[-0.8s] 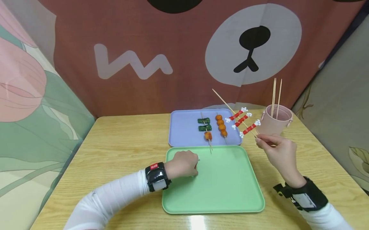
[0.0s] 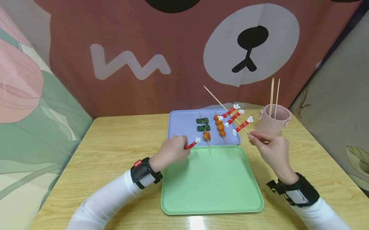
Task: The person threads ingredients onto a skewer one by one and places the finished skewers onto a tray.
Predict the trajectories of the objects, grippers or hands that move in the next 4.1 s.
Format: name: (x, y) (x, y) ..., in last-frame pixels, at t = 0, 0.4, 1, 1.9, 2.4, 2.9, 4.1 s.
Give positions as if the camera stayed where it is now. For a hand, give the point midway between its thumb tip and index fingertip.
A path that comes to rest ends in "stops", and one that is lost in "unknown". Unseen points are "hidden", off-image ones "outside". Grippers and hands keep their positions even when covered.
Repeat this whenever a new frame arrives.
wooden skewer with red and white pieces: (230, 114) (220, 113) (207, 116) (199, 120) stops
red toy food piece with white ends: (191, 145) (184, 123) (168, 100) (165, 97) (168, 98) (173, 99) (195, 112)
left hand: (188, 151) (183, 128) (166, 104) (164, 100) (167, 102) (173, 104) (194, 118)
right hand: (252, 135) (245, 135) (235, 138) (228, 139) (228, 140) (227, 141) (224, 144)

